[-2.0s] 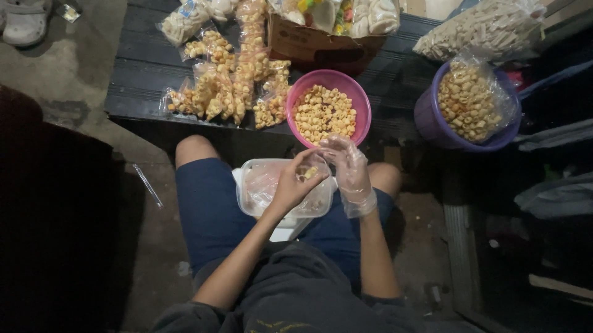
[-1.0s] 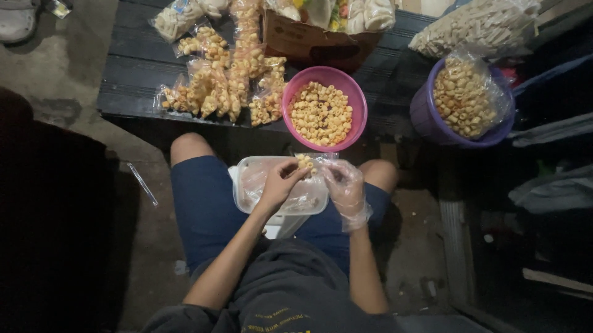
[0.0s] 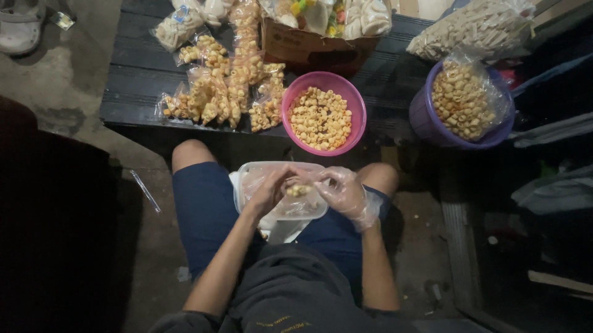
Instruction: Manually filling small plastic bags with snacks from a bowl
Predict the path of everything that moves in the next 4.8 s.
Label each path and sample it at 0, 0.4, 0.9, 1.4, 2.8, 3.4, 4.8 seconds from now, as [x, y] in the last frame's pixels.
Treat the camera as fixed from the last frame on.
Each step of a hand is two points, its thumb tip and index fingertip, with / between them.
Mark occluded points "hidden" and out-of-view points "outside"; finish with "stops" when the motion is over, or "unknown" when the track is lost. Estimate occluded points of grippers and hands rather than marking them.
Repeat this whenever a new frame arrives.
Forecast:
left hand: [285, 167]/[299, 173] [281, 162]/[303, 172] [277, 157]/[304, 158] [280, 156]/[305, 156] [281, 156]/[303, 156] [281, 157]/[304, 156] [298, 167]/[305, 160]
right hand: [311, 185]/[316, 178] [312, 148]/[311, 139] [324, 131]/[318, 123] [323, 142]/[326, 135] [327, 141]/[327, 136] [318, 143]/[319, 136] [299, 167]/[301, 160]

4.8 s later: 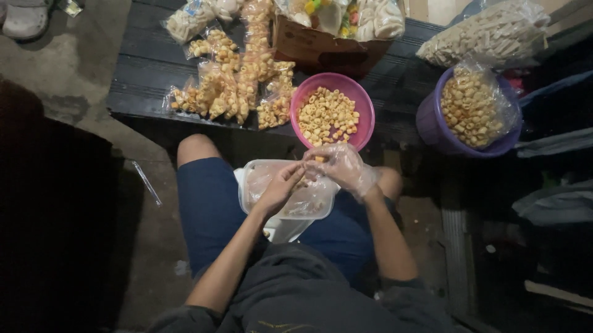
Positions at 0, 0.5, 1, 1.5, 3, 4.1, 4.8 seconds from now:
small clear plastic snack bag: [303, 179] [304, 180] [305, 181] [304, 182] [292, 183] [289, 184] [291, 194]
left hand: [304, 168]/[311, 162] [303, 169]/[310, 162] [302, 169]/[315, 164] [301, 166]/[313, 164] [289, 186]/[287, 178] [291, 189]/[287, 179] [294, 189]/[293, 186]
right hand: [306, 169]/[308, 162] [309, 167]/[301, 162] [305, 164]/[301, 146] [309, 155]/[308, 153] [307, 190]/[311, 186] [302, 191]/[306, 189] [302, 192]/[303, 188]

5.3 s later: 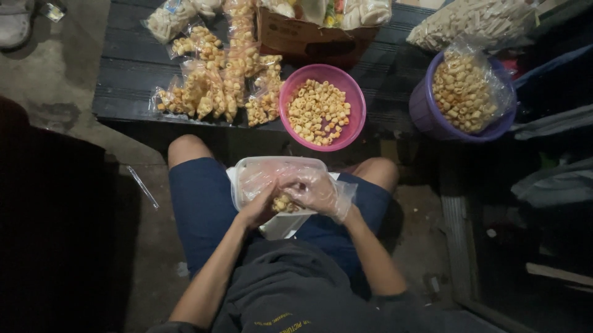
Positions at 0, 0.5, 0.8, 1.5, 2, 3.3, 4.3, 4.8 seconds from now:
small clear plastic snack bag: [283, 200] [268, 190] [270, 191] [274, 192] [284, 187] [281, 189] [281, 183] [278, 183]
left hand: [275, 175]/[291, 185] [257, 170]/[276, 168] [256, 170]/[280, 164] [265, 173]/[286, 171] [293, 196]/[292, 175] [297, 198]/[288, 167] [288, 190]/[282, 174] [285, 185]/[282, 177]
right hand: [282, 190]/[278, 184] [331, 126]/[333, 123] [326, 134]/[325, 127] [319, 130]/[322, 119] [291, 186]/[294, 175] [286, 185]/[288, 182] stops

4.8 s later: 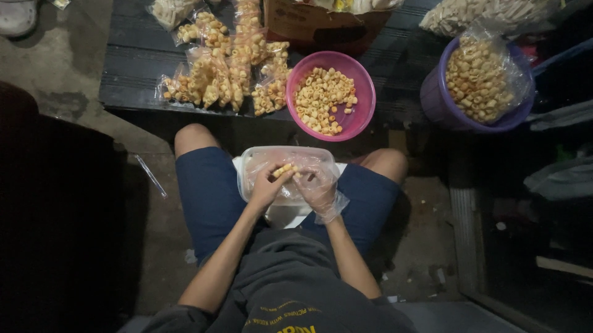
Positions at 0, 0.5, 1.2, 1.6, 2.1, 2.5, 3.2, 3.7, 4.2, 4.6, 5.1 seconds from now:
small clear plastic snack bag: [285, 171] [283, 172] [285, 172] [285, 170] [292, 176] [293, 181] [290, 122] [309, 137] [310, 144] stops
left hand: [292, 174]/[289, 165] [292, 171]/[291, 166] [292, 167]/[290, 164] [296, 171]/[292, 164] [297, 174]/[295, 168] [278, 156]/[300, 162] [274, 102]/[296, 102] [300, 120]/[314, 118] [306, 127]/[318, 127] stops
right hand: [293, 177]/[299, 170] [293, 175]/[299, 175] [297, 172]/[301, 171] [300, 174]/[305, 172] [303, 174]/[304, 171] [315, 134]/[315, 129] [334, 111]/[333, 107] [323, 108]/[332, 95] [309, 133]/[316, 130] [308, 140]/[313, 137] [313, 138]/[319, 132]

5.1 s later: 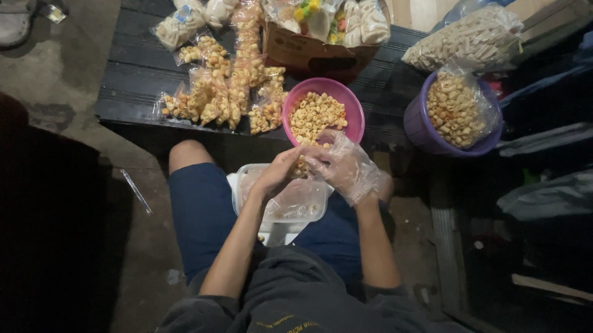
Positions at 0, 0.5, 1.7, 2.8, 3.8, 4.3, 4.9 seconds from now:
small clear plastic snack bag: [302, 165] [291, 159] [289, 153] [298, 158] [298, 158] [297, 161] [297, 166]
left hand: [298, 147]/[310, 150] [287, 143]/[294, 134] [265, 134]/[288, 123] [295, 147]/[302, 140] [294, 149]/[304, 142] [294, 148]/[305, 145] [299, 145]/[306, 152]
right hand: [308, 160]/[313, 155] [319, 148]/[322, 138] [310, 143]/[309, 136] [308, 141]/[306, 131] [307, 147]/[309, 143] [304, 155]/[300, 145] [301, 158]/[298, 146]

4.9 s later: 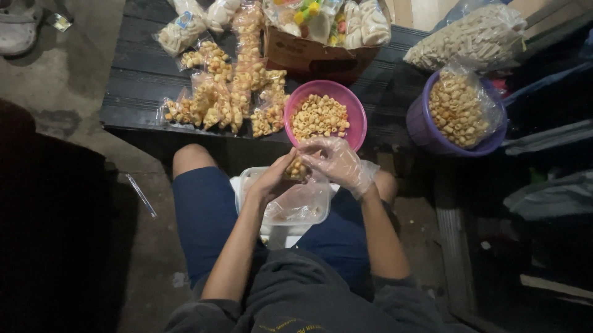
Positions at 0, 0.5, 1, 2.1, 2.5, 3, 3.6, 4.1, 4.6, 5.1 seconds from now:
small clear plastic snack bag: [297, 167] [298, 166] [298, 168] [299, 168] [303, 156] [303, 161] [304, 163] [303, 159] [303, 153] [306, 160]
left hand: [299, 146]/[307, 153] [296, 146]/[305, 152] [294, 146]/[309, 153] [295, 149]/[307, 153] [298, 150]/[305, 137] [299, 153]/[305, 139] [302, 152]/[307, 144] [307, 151]/[309, 147] [301, 144]/[299, 139] [297, 145]/[305, 148]
right hand: [301, 159]/[298, 148] [306, 163]/[300, 148] [305, 163]/[297, 151] [303, 163]/[300, 148] [310, 156]/[307, 145] [311, 157]/[312, 147] [311, 154]/[313, 148] [308, 154]/[315, 140] [313, 149]/[324, 133] [315, 154]/[318, 150]

